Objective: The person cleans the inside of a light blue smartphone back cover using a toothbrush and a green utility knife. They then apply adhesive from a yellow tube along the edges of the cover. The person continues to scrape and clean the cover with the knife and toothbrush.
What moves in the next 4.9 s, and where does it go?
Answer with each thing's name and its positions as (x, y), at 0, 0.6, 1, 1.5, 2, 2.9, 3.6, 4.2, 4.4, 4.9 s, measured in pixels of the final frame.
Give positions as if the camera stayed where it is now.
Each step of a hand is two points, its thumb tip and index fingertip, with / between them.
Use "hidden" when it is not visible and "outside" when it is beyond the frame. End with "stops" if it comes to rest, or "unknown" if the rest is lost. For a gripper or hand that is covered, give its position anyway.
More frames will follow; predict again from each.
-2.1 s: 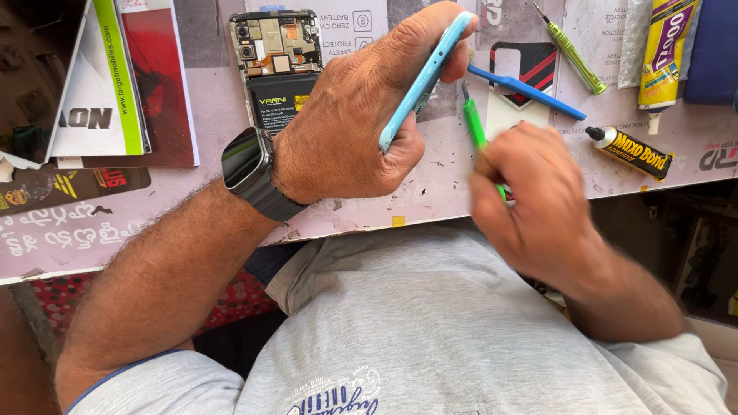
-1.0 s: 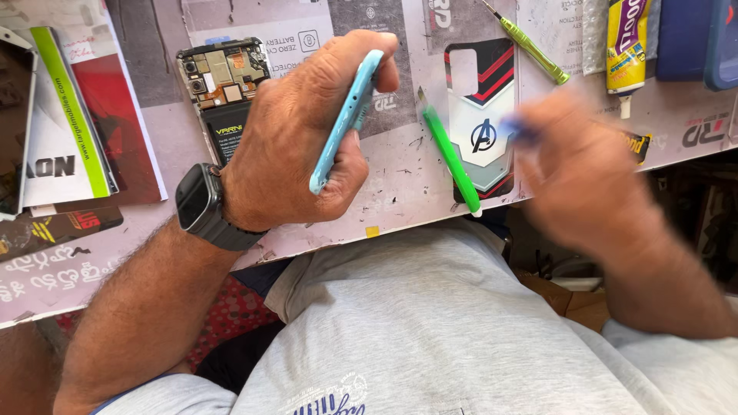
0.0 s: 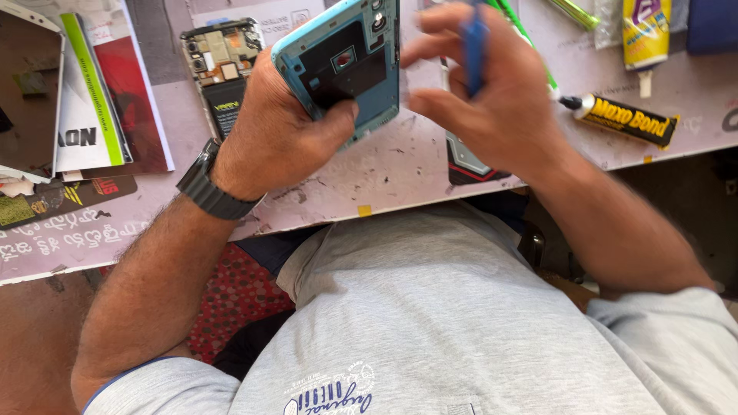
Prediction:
light blue phone back cover: (344, 67) (340, 72) (305, 82) (315, 77) (308, 85) (306, 79) (308, 77) (306, 73) (300, 72) (311, 63)
blue toothbrush: (475, 48) (447, 52) (458, 128) (419, 142) (426, 141) (409, 124) (407, 128) (412, 120) (415, 111) (455, 82)
left hand: (352, 103)/(367, 77) (364, 128)/(318, 71) (336, 138)/(278, 86) (339, 140)/(276, 77) (352, 138)/(306, 100) (354, 132)/(296, 90) (355, 129)/(299, 89) (352, 131)/(299, 87) (352, 129)/(303, 89) (379, 146)/(353, 98)
right hand: (419, 99)/(440, 42) (384, 64)/(401, 45) (464, 161)/(460, 112) (451, 170)/(401, 133) (461, 169)/(411, 136) (454, 149)/(423, 118) (454, 157)/(414, 130) (456, 153)/(420, 120) (453, 147)/(422, 116) (412, 135)/(405, 110)

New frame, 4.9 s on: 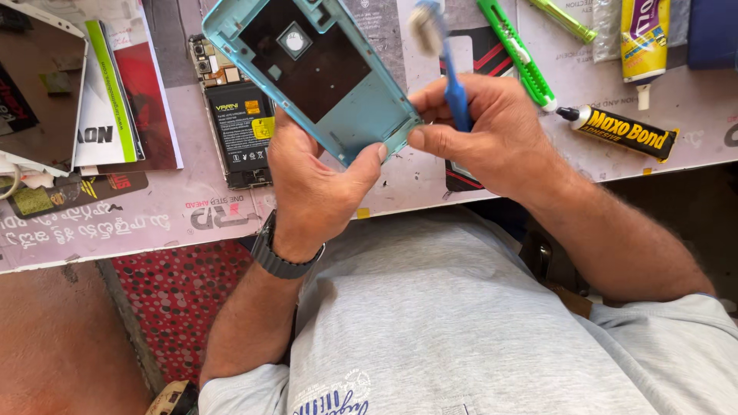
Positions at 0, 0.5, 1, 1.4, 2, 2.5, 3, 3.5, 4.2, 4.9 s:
light blue phone back cover: (314, 67) (332, 65) (325, 85) (331, 71) (335, 84) (304, 97) (303, 87) (279, 83) (281, 57) (287, 66)
blue toothbrush: (452, 83) (487, 71) (467, 85) (465, 90) (478, 85) (458, 146) (455, 141) (489, 102) stops
green utility knife: (517, 51) (517, 51) (517, 51) (517, 51) (517, 51) (517, 51) (517, 51) (517, 51) (517, 51) (476, 70)
left hand: (380, 147)/(354, 100) (381, 152)/(353, 98) (390, 160)/(377, 126) (389, 153)/(368, 110) (356, 158)/(363, 74) (320, 123)/(333, 40) (313, 117)/(331, 43) (218, 102)/(305, 44) (282, 81)/(311, 17) (336, 75)/(312, 12)
right hand: (413, 136)/(407, 112) (433, 126)/(440, 102) (420, 143)/(426, 128) (419, 146)/(425, 129) (426, 151)/(430, 118) (380, 194)/(420, 97) (388, 189)/(420, 94) (500, 110)/(509, 98) (514, 94)/(530, 77) (492, 91)/(512, 69)

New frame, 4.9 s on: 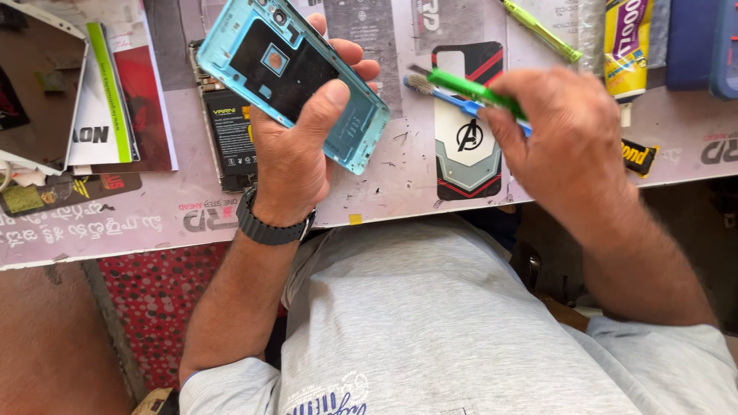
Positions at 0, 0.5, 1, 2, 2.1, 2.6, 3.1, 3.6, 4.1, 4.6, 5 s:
light blue phone back cover: (294, 81) (304, 94) (349, 97) (407, 159) (409, 156) (400, 128) (388, 153) (317, 214) (278, 245) (307, 219) (369, 177)
blue toothbrush: (466, 106) (466, 106) (466, 106) (466, 106) (466, 106) (466, 106) (466, 106) (466, 106) (466, 106) (466, 106) (492, 97)
green utility knife: (473, 90) (541, 48) stops
left hand: (340, 91)/(320, 31) (301, 92)/(334, 43) (335, 94)/(356, 62) (330, 103)/(361, 109) (327, 104)/(360, 110) (315, 89)/(340, 89) (302, 108)/(333, 115) (242, 164)/(276, 155) (196, 194)/(229, 188) (271, 198)/(277, 177) (351, 148)/(350, 124)
right hand: (487, 109)/(507, 90) (422, 170)/(451, 113) (422, 135)/(410, 130) (433, 149)/(414, 133) (435, 145)/(415, 135) (453, 134)/(384, 131) (422, 134)/(375, 157) (345, 220)/(329, 217) (306, 248)/(290, 245) (326, 235)/(311, 223) (496, 133)/(509, 106)

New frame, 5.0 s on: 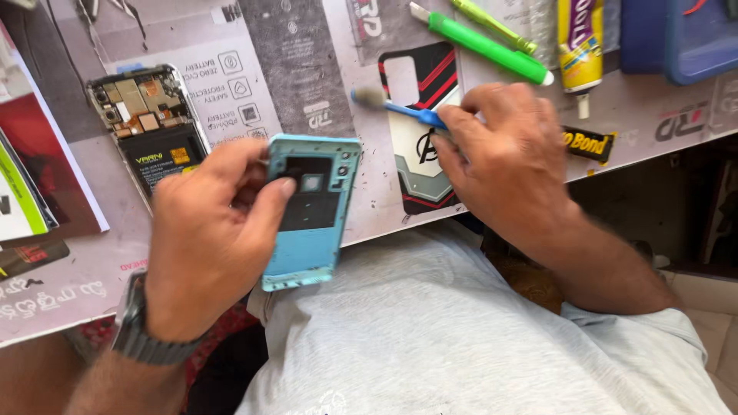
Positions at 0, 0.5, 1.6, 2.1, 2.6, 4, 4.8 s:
light blue phone back cover: (309, 211) (332, 186) (319, 156) (319, 161) (323, 167) stops
blue toothbrush: (424, 116) (408, 54) stops
green utility knife: (482, 45) (473, 24) (460, 167) (462, 146) (458, 148) (453, 143) (452, 138)
left hand: (284, 183)/(277, 157) (320, 159)/(294, 145) (291, 152)/(291, 131) (294, 155)/(297, 132) (295, 157)/(300, 135) (296, 159)/(296, 143) (293, 158)/(300, 135)
right hand: (431, 143)/(440, 116) (473, 55)/(488, 46) (366, 136)/(350, 108) (359, 128)/(353, 96) (358, 128)/(354, 102) stops

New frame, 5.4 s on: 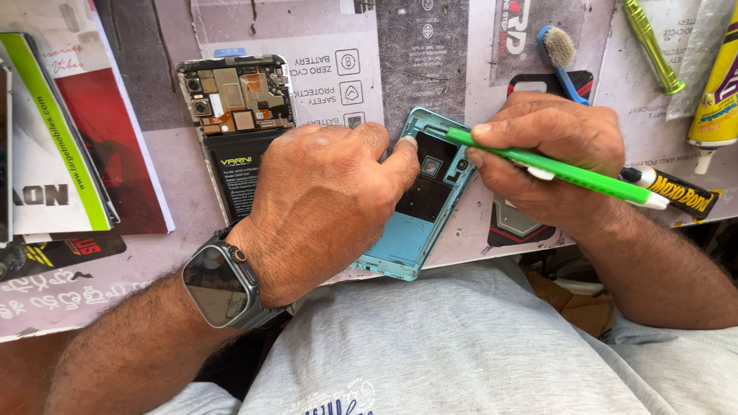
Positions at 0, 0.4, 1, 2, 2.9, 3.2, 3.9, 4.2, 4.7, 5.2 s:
light blue phone back cover: (417, 194) (418, 196) (417, 195) (418, 194) (417, 192) (417, 194) (416, 194) (417, 194) (443, 188) (445, 169)
green utility knife: (553, 167) (556, 170) (555, 171) (557, 167) (576, 174) (576, 173) (577, 174) (605, 183) (488, 201) (568, 215)
left hand: (386, 176)/(397, 153) (387, 180)/(400, 152) (385, 177)/(400, 148) (388, 174)/(399, 152) (383, 174)/(400, 144) (383, 172)/(400, 144) (385, 169)/(396, 148) (390, 157)/(385, 162) (378, 138)/(375, 151) (381, 180)/(404, 105)
right hand: (470, 152)/(480, 132) (472, 151)/(482, 131) (473, 150)/(485, 132) (480, 152)/(486, 131) (491, 156)/(504, 133) (491, 157)/(502, 134) (491, 155)/(500, 137) (513, 155)/(516, 131) (468, 168)/(449, 146) (467, 188)/(464, 168)

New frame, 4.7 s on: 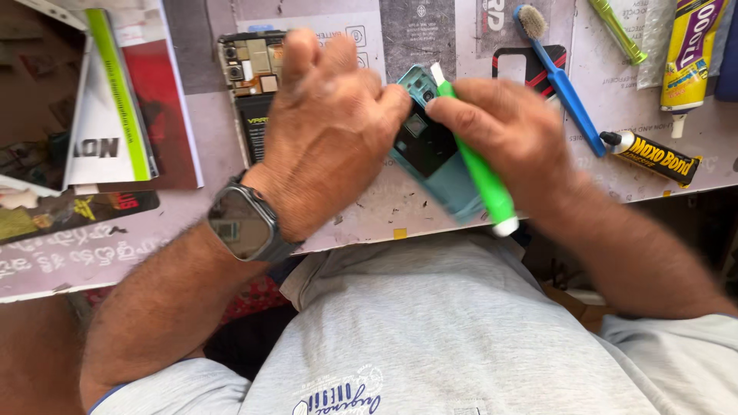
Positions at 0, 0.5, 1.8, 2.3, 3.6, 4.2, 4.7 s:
light blue phone back cover: (436, 148) (436, 128) (418, 126) stops
green utility knife: (475, 156) (540, 149) (502, 143) (500, 142) (503, 140) stops
left hand: (378, 105)/(375, 117) (382, 143)/(400, 70) (377, 148)/(407, 74) stops
right hand: (457, 129)/(439, 104) (455, 139)/(450, 115) (423, 145)/(431, 118) stops

